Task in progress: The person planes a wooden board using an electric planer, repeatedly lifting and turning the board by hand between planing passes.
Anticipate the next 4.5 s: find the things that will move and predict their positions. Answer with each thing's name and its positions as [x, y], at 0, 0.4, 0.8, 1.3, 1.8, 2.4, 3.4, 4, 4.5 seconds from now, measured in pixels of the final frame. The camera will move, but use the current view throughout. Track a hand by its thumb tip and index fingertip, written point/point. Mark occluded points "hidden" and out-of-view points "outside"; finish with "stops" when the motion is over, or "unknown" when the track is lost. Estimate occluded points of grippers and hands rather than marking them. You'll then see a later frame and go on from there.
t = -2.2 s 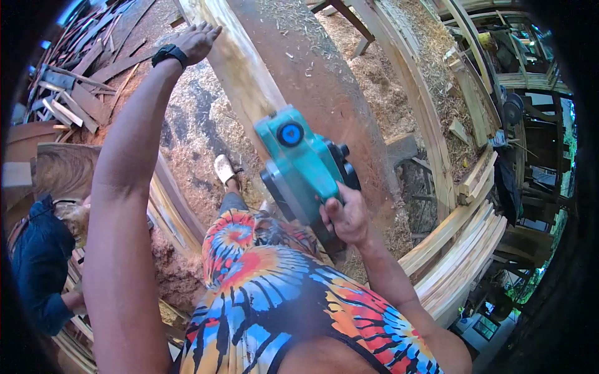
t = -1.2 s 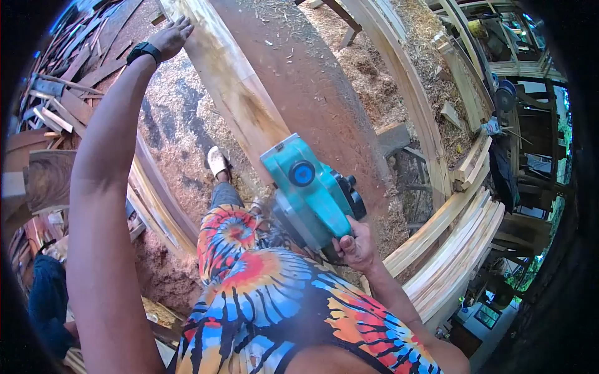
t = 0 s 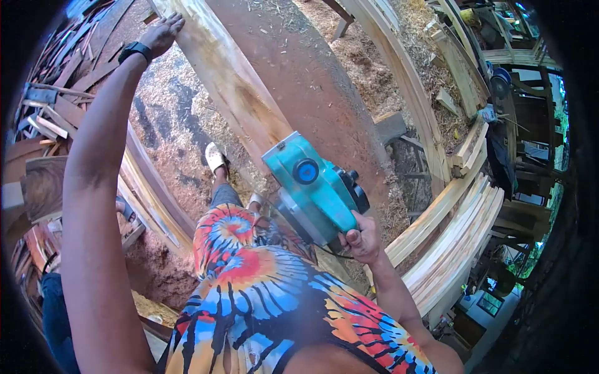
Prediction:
teal electric planer: [316, 194] [288, 146] [244, 85] [294, 199] [242, 109] [308, 172] [190, 10] outside hidden
left hand: [179, 26]/[179, 17] [176, 25]/[180, 17] [175, 21]/[179, 14] [175, 19]/[178, 13] [170, 17]/[175, 13] [171, 19]/[171, 15] [266, 197]/[270, 194] [184, 124]/[188, 130] [148, 83]/[150, 96]
right hand: [352, 235]/[338, 226] [316, 175]/[311, 184] [262, 67]/[259, 93] [315, 256]/[313, 237] [235, 135]/[248, 138] [345, 220]/[329, 213] outside/[196, 12] unknown

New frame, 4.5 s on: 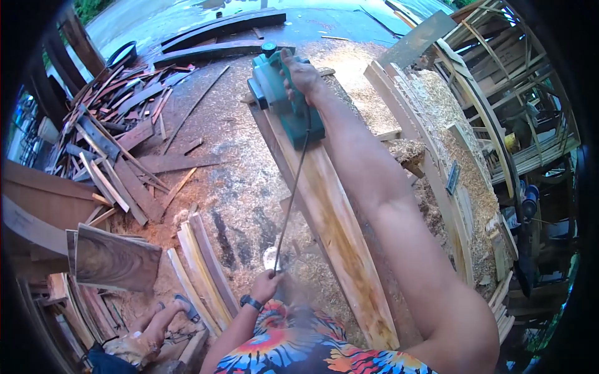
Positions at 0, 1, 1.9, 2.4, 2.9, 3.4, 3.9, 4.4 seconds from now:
teal electric planer: [283, 92] [293, 130] [308, 165] [274, 104] [363, 243] [311, 127] [303, 127] [321, 195]
left hand: [281, 273]/[278, 280] [261, 264]/[261, 269] [258, 264]/[262, 270] [257, 256]/[262, 266] [276, 279]/[272, 283] [264, 252]/[267, 256] [262, 262]/[260, 266] [262, 281]/[259, 280]
right hand: [284, 51]/[283, 76] [289, 101]/[290, 124] [309, 150]/[310, 171] [270, 68]/[270, 94] [392, 267]/[375, 267] [321, 100]/[318, 127] [309, 98]/[307, 121] [333, 204]/[329, 215]

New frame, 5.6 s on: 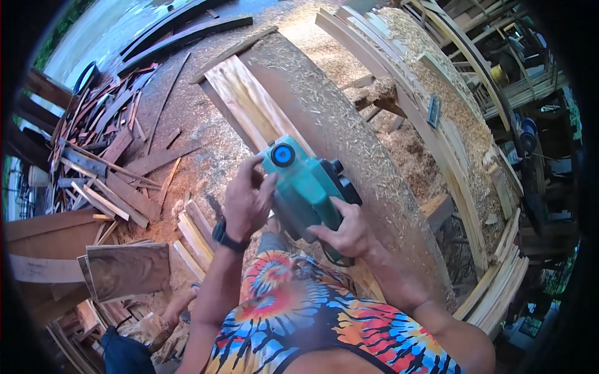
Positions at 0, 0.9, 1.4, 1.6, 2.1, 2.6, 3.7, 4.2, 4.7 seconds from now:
teal electric planer: [309, 194] [327, 214] [281, 165] [246, 119] [213, 77] [335, 205] [256, 114] [282, 160] [206, 66]
left hand: [275, 176]/[264, 164] [315, 187]/[304, 170] [298, 247]/[294, 223] [311, 240]/[309, 218] [271, 227]/[264, 224] [275, 257]/[271, 257] [251, 233]/[250, 242] [264, 234]/[262, 241] [237, 216]/[239, 225]
right hand: [312, 228]/[318, 210] [329, 254]/[335, 233] [285, 190]/[288, 167] [240, 129]/[245, 112] [194, 47]/[206, 66] [368, 223]/[352, 221] [251, 93]/[260, 113] [285, 163]/[295, 170] [185, 44]/[203, 62]

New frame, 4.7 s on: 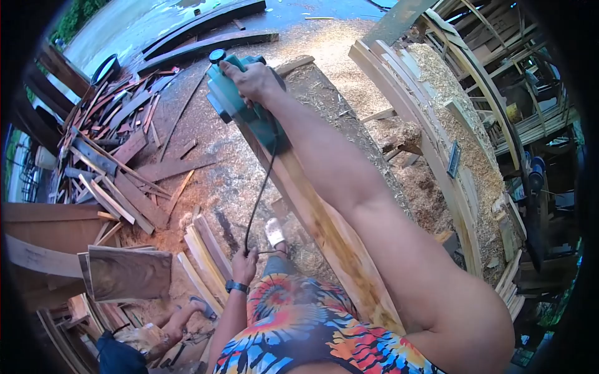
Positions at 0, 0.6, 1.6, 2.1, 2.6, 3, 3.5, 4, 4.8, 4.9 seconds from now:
teal electric planer: [241, 96] [375, 257] [435, 337] [436, 335] [435, 333] [435, 333] [434, 331] [436, 337] stops
long pale wooden board: [299, 192] [299, 192] [320, 209] [375, 244] [391, 240] [406, 252] [412, 271] [416, 295] [384, 362] [387, 364]
left hand: [254, 247]/[255, 255] [277, 297]/[276, 295] [383, 338]/[377, 335] outside outside outside outside outside outside outside
right hand: [220, 67]/[238, 90] [365, 281]/[371, 248] [447, 338]/[439, 330] [446, 336]/[438, 329] [446, 334]/[437, 326] [446, 335]/[438, 327] [445, 333]/[437, 323] [447, 338]/[438, 332] stops

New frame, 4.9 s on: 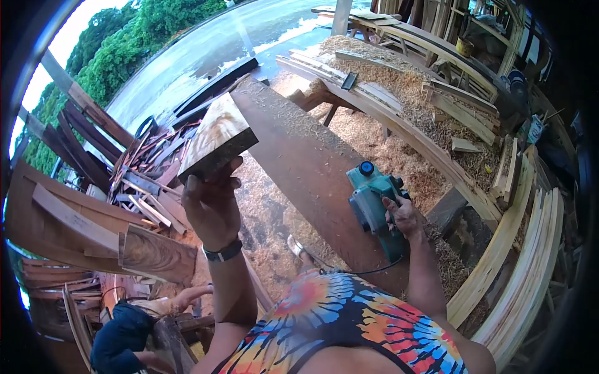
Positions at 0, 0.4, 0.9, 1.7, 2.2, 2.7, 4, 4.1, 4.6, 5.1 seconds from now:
teal electric planer: [377, 206] [378, 205] [377, 204] [372, 209] [348, 248] [333, 240] [337, 242] [332, 236] [292, 190] [259, 152]
long pale wooden board: [220, 130] [218, 130] [270, 174] [286, 175] stops
left hand: [184, 181]/[205, 158] [183, 181]/[203, 155] [311, 255]/[305, 237] [310, 221]/[294, 213] [281, 162]/[270, 148] [267, 150]/[262, 137] [259, 150]/[263, 137] [258, 149]/[257, 136] [333, 281]/[336, 280] [277, 228]/[281, 235]
right hand: [385, 197]/[382, 204] [385, 197]/[382, 203] [386, 198]/[383, 204] [376, 210]/[380, 215] [349, 275]/[360, 267] [328, 268]/[342, 263] [336, 270]/[350, 266] [330, 262]/[346, 259] [287, 206]/[299, 202] [246, 151]/[257, 150]

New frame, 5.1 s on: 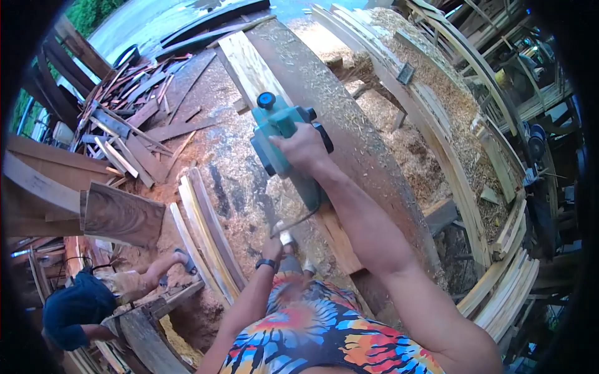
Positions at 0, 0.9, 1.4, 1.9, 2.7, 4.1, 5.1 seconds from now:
teal electric planer: [288, 142] [233, 53] [225, 37] [311, 170] [380, 277] [285, 101] [261, 69]
left hand: [279, 228]/[279, 232] [246, 143]/[245, 146] [236, 151]/[237, 157] [258, 224]/[249, 223] [315, 268]/[309, 271] [290, 174]/[288, 178] [282, 224]/[279, 215]
right hand: [271, 138]/[284, 135] [218, 41]/[229, 46] [209, 29]/[221, 21] [312, 190]/[324, 183] [383, 309]/[388, 296] [282, 112]/[290, 110] [253, 64]/[259, 58]

